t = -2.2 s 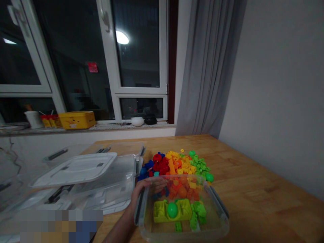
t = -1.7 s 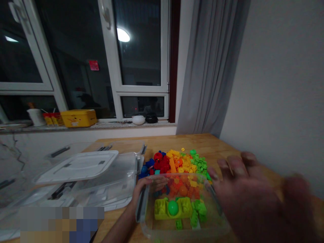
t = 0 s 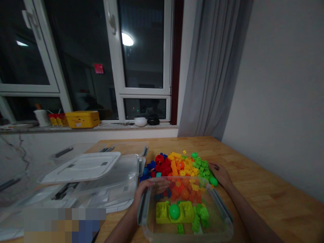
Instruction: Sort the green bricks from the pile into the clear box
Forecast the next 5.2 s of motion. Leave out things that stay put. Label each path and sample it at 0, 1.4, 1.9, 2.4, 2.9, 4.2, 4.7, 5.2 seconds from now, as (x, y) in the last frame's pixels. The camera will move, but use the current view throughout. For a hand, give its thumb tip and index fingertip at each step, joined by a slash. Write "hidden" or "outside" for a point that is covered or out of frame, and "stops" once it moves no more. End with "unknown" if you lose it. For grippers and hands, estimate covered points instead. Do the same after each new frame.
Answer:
green rectangular brick: hidden hidden hidden (214, 167) (214, 167) (200, 209) stops
right hand: (209, 165)/(208, 164) (213, 163)/(210, 165) (208, 166)/(206, 166) (210, 164)/(207, 165) (209, 164)/(207, 165) (197, 171)/(197, 172) (215, 159)/(214, 162) (213, 169)/(211, 170)

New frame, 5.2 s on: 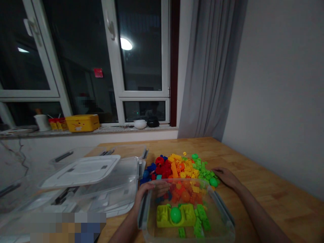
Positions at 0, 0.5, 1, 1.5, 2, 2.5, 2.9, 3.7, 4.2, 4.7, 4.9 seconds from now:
small light green brick: hidden hidden (212, 163) (197, 178) (197, 184) (191, 202) stops
small green brick: hidden hidden hidden hidden hidden hidden hidden (216, 175) (209, 165) (194, 176) (196, 181)
right hand: (213, 170)/(211, 171) (214, 171)/(213, 170) (211, 162)/(211, 160) (198, 178)/(197, 175) (198, 180)/(196, 177) (204, 163)/(204, 163) (214, 165)/(214, 164) (219, 182)/(217, 181) (208, 167)/(209, 165) (195, 179)/(195, 177) (196, 182)/(195, 180)

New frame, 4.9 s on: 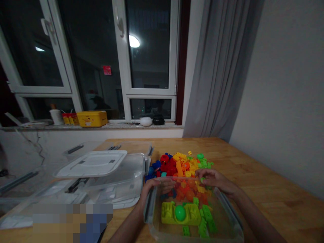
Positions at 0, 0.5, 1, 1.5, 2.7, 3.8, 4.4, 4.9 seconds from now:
right hand: (202, 182)/(201, 180) (203, 185)/(200, 181) (203, 187)/(201, 181) (206, 166)/(204, 167) (216, 171)/(215, 174) (221, 176)/(217, 174) (218, 176)/(217, 177) (218, 177)/(218, 179)

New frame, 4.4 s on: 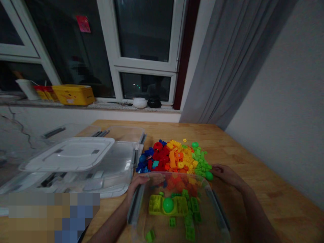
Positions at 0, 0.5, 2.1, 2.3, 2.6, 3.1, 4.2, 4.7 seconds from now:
green brick: (209, 167) (209, 169) (197, 210) stops
right hand: (211, 170)/(208, 170) (210, 172)/(209, 172) (206, 177)/(203, 177) unknown

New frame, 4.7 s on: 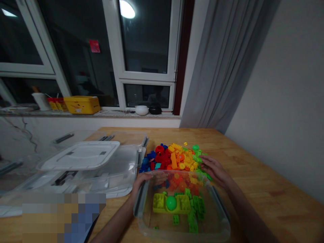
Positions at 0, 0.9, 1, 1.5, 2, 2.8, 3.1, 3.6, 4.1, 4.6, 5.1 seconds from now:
green dome-shaped brick: (195, 147) (195, 147) (195, 147) (195, 147) (194, 146) (194, 143) (197, 158) (197, 185) (201, 204) (205, 227) (205, 227)
long green brick: (202, 161) (196, 186) (192, 193) stops
right hand: (202, 161)/(200, 158) (198, 179)/(196, 177) (199, 177)/(196, 174) (207, 152)/(205, 152) (193, 148)/(193, 144) (196, 144)/(195, 141) (201, 160)/(195, 158) (205, 188)/(195, 178) (209, 159)/(207, 158) (209, 161)/(208, 154) (207, 162)/(206, 159)

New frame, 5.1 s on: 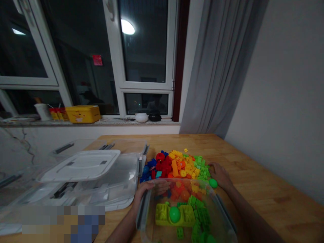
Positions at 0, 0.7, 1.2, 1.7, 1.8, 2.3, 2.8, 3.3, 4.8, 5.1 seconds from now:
small green brick: (209, 167) (213, 161) (204, 183) (193, 196) stops
light green brick: hidden hidden hidden (193, 158) (193, 158) (193, 158) (187, 156) (187, 157) (201, 203) (201, 203)
right hand: (210, 169)/(209, 166) (214, 162)/(214, 158) (208, 184)/(203, 178) (211, 165)/(210, 166) (212, 166)/(211, 167) (195, 156)/(193, 155) (187, 155)/(185, 151) (186, 158)/(184, 155) (203, 173)/(200, 175) (208, 168)/(207, 171)

